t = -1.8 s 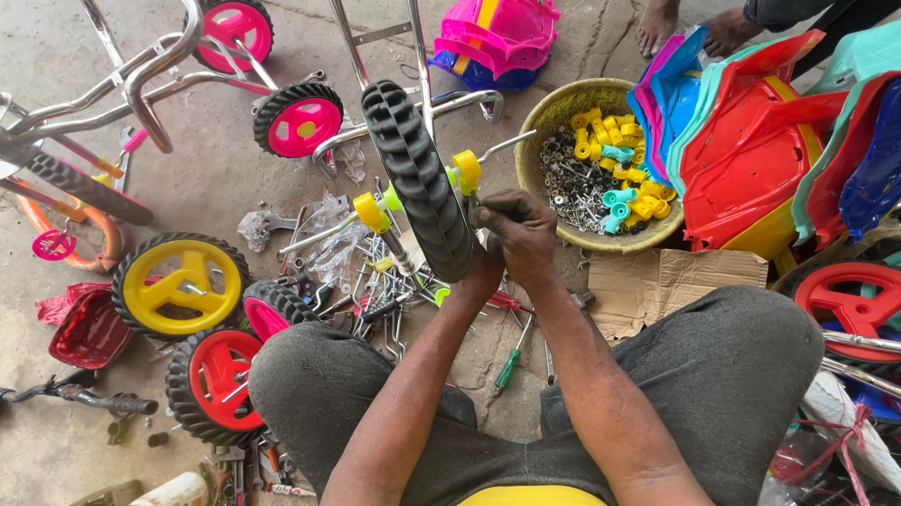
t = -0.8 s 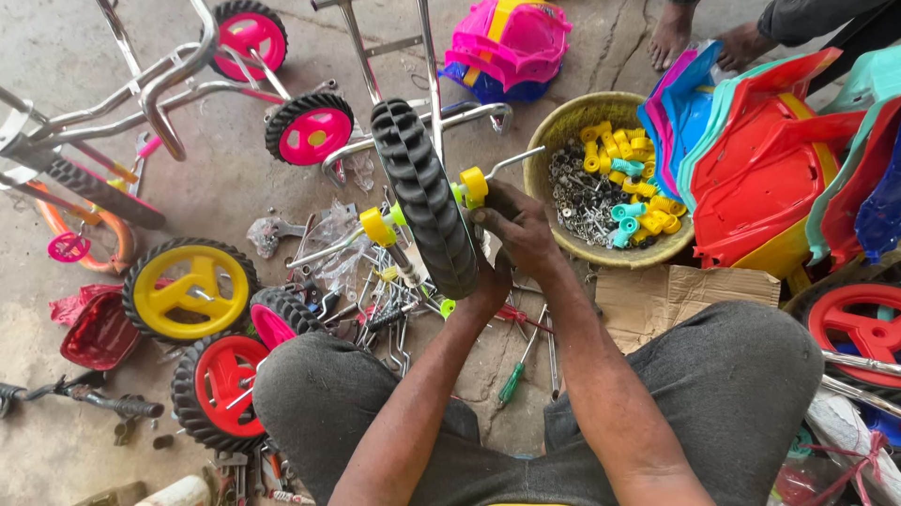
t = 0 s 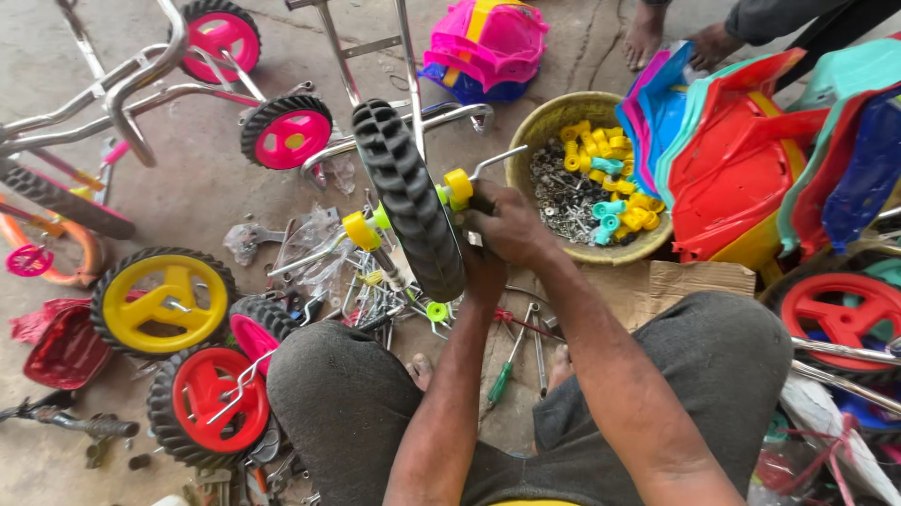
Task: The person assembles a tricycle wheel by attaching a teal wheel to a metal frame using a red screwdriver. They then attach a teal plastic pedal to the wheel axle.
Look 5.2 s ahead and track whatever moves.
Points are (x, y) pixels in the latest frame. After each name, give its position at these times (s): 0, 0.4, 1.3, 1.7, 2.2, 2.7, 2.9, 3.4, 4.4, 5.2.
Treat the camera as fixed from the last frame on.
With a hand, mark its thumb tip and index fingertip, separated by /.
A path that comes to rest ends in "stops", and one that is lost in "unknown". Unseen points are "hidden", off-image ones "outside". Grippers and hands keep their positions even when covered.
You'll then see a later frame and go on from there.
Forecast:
teal wheel with black tire and crank axle: (408, 201) (400, 196) (409, 199) (419, 201) (423, 191) (426, 192) (430, 190) (427, 188) (422, 196) (437, 205)
chrome tricycle frame: (391, 84) (418, 126) (389, 77) (397, 87) (400, 73) (405, 77) (411, 74) (413, 71) (410, 77) (436, 76)
red screwdriver: (512, 320) (512, 320) (585, 259) (565, 305) (551, 308) (555, 306) (555, 309) (555, 305) (554, 300) (573, 305)
left hand: (495, 227)/(469, 210) (492, 234)/(455, 217) (487, 201)/(472, 192) (485, 204)/(483, 198) (493, 207)/(488, 200) (495, 199)/(488, 191) (498, 198)/(494, 194) (500, 193)/(493, 184) (501, 206)/(486, 194) (513, 220)/(498, 210)
right hand: (461, 218)/(457, 202) (509, 210)/(504, 197) (582, 267)/(589, 257) (596, 355)/(613, 334) (569, 362)/(585, 343) (575, 362)/(585, 341) (563, 352)/(576, 339) (554, 340)/(569, 313) (561, 338)/(579, 306) (587, 330)/(577, 312)

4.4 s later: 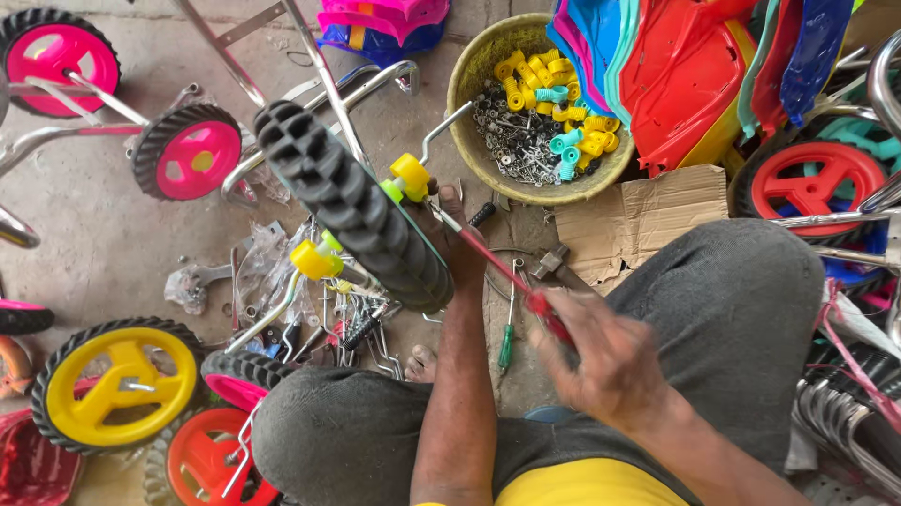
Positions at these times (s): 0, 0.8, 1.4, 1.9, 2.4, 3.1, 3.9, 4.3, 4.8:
teal wheel with black tire and crank axle: (355, 208) (375, 212) (366, 214) (352, 200) (308, 232) (396, 238) (335, 243) (236, 213) (245, 202)
chrome tricycle frame: (293, 73) (324, 63) (308, 58) (292, 66) (335, 83) (346, 106) (329, 104) (310, 86) (302, 82)
red screwdriver: (532, 299) (553, 295) (537, 289) (515, 292) (503, 335) (574, 124) (533, 171) (531, 174) (525, 149)
left hand: (446, 194)/(426, 184) (464, 205)/(445, 198) (454, 184)/(436, 179) (437, 185)/(423, 180) (390, 233)/(410, 223) (425, 302)/(428, 271) (385, 307)/(397, 272) (292, 294)/(323, 258) (307, 273)/(319, 250)
right hand: (550, 330)/(560, 291) (575, 314)/(558, 293) (559, 299)/(554, 284) (542, 304)/(510, 287) (530, 348)/(501, 329) (560, 146)/(556, 134) (542, 174)/(532, 179) (534, 182)/(534, 182) (526, 167)/(530, 163)

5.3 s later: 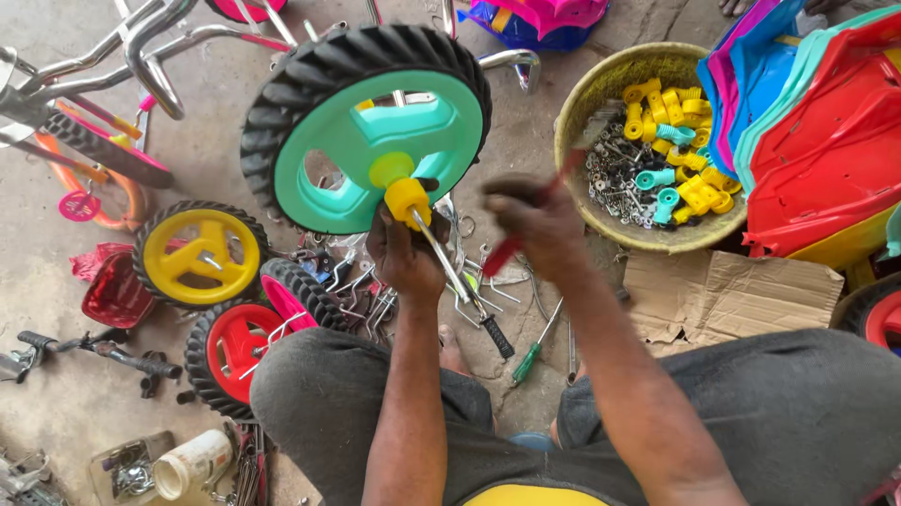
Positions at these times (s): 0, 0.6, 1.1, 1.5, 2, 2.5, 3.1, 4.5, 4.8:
teal wheel with black tire and crank axle: (369, 134) (381, 137) (382, 136) (386, 137) (383, 138) (382, 142) (380, 141) (383, 136) (393, 142)
chrome tricycle frame: (415, 17) (387, 11) (383, 10) (386, 9) (385, 13) (378, 12) (376, 2) outside outside
red screwdriver: (529, 218) (505, 203) (505, 205) (508, 203) (504, 200) (509, 206) (491, 196) (465, 187) (463, 237)
left hand: (379, 216)/(407, 186) (388, 218)/(420, 187) (391, 221)/(422, 190) (394, 220)/(423, 192) (392, 220)/(422, 188) (392, 224)/(425, 193) (393, 223)/(422, 196) (400, 212)/(428, 183) (408, 213)/(430, 189)
right hand: (495, 204)/(489, 192) (453, 214)/(444, 200) (454, 214)/(445, 204) (454, 217)/(445, 199) (453, 212)/(445, 210) (455, 217)/(444, 204) (448, 197)/(445, 210) (483, 218)/(456, 198) (486, 207)/(469, 195)

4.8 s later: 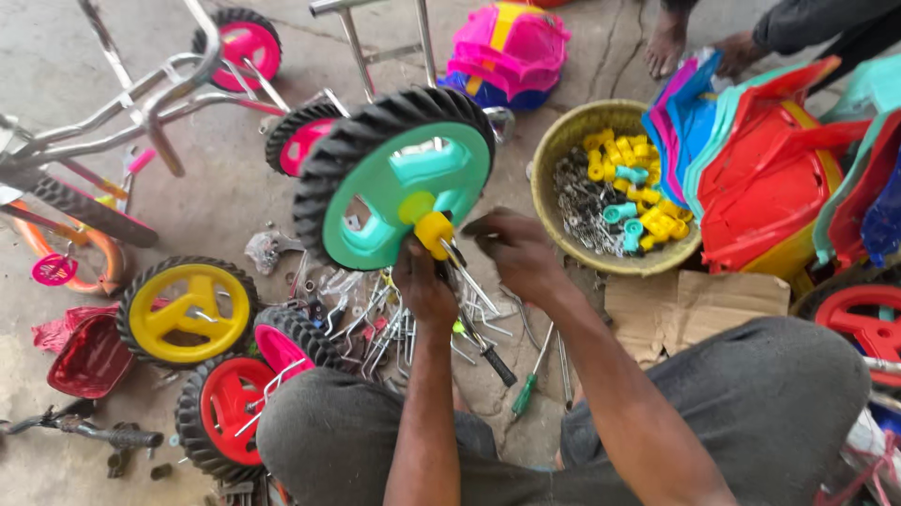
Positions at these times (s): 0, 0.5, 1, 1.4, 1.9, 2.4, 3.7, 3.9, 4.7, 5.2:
teal wheel with black tire and crank axle: (396, 181) (415, 178) (424, 194) (485, 138) (523, 133) (528, 170) (524, 186) (523, 183) stops
chrome tricycle frame: (397, 59) (386, 58) (370, 98) (404, 83) (441, 66) (428, 85) (404, 98) (406, 95) stops
red screwdriver: (462, 260) (505, 278) (562, 251) (573, 229) (651, 299) (591, 336) (565, 338) stops
left hand: (412, 242)/(428, 221) (388, 267)/(383, 247) (439, 260)/(381, 243) (511, 251)/(455, 230) (601, 209)/(568, 180) (590, 218)/(578, 194) (577, 235)/(575, 225) (584, 230)/(579, 222) (588, 222)/(567, 207) (595, 221)/(567, 192)
right hand: (480, 232)/(464, 223) (485, 284)/(484, 254) (543, 212)/(539, 203) (589, 165)/(579, 169) (623, 326)/(647, 297) (571, 368)/(601, 329) (544, 371)/(576, 335) (543, 365)/(574, 326) (564, 347)/(568, 330) (571, 355)/(563, 342)

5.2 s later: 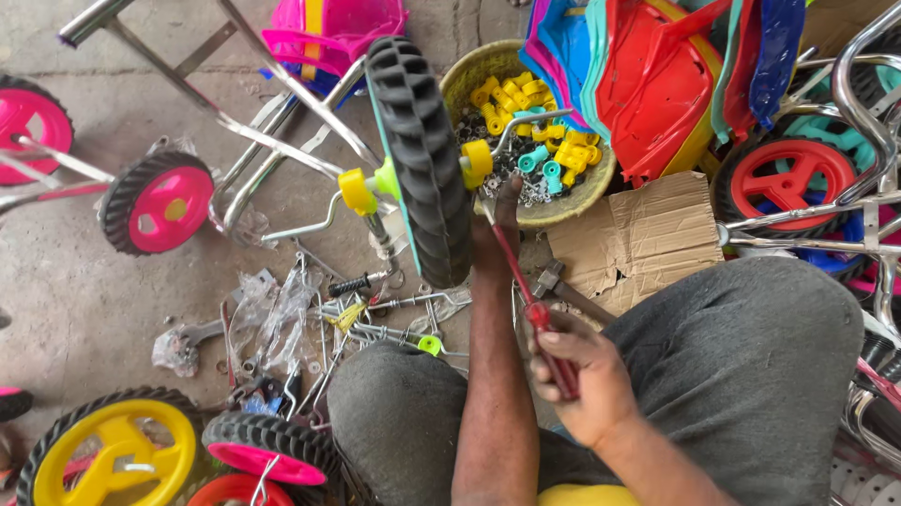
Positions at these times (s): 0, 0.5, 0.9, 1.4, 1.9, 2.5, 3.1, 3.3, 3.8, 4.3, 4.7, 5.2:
teal wheel with black tire and crank axle: (420, 163) (419, 170) (411, 166) (404, 172) (411, 166) (414, 160) (416, 158) (406, 163) (392, 163) (387, 162) (376, 161) (368, 155)
chrome tricycle frame: (242, 119) (241, 123) (235, 117) (229, 125) (242, 117) (246, 116) (246, 116) (233, 115) (234, 112) (234, 113) (232, 112) (224, 107)
left hand: (515, 181)/(473, 161) (494, 183)/(475, 171) (487, 181)/(472, 166) (482, 184)/(463, 171) (488, 186)/(469, 175) (487, 187)/(474, 173) (488, 183)/(472, 169) (482, 181)/(465, 168) (477, 181)/(454, 169) (475, 178)/(454, 169) (470, 174)/(449, 167) (470, 170)/(448, 164)
right hand: (549, 333)/(534, 319) (551, 341)/(528, 323) (579, 315)/(519, 324) (562, 325)/(510, 337) (567, 319)/(517, 318) (562, 314)/(523, 317) (568, 324)/(528, 319) (564, 340)/(522, 316) (571, 314)/(530, 316) (530, 335)/(533, 299) (536, 328)/(528, 299) (557, 326)/(520, 315)

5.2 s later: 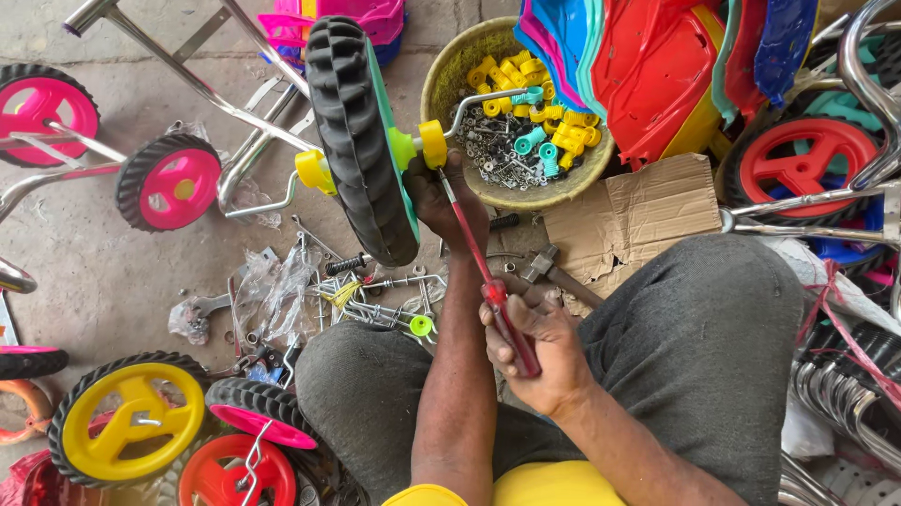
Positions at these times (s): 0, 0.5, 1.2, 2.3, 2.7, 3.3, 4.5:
teal wheel with black tire and crank axle: (362, 142) (339, 147) (290, 184) stops
chrome tricycle frame: (239, 101) (224, 85) (322, 90) stops
red screwdriver: (493, 291) (519, 296) (657, 340) (703, 292) (724, 285) (725, 294) (684, 293)
brown cardboard sheet: (633, 221) (633, 221) (633, 221) (616, 238) (607, 233) (597, 228) (607, 228)
clear plastic bag: hidden hidden (739, 414) (739, 414) (773, 410) (766, 386) (766, 386)
left hand: (454, 155)/(434, 149) (437, 158)/(416, 141) (511, 275)/(488, 258) (678, 301)/(673, 298) (703, 293)/(703, 289) (709, 319)/(706, 298) (670, 302)/(665, 303)
right hand: (523, 299)/(492, 290) (542, 302)/(516, 287) (660, 368)/(651, 305) (673, 328)/(690, 320) (637, 335)/(645, 312) (711, 316)/(735, 307) (772, 315)/(792, 323)

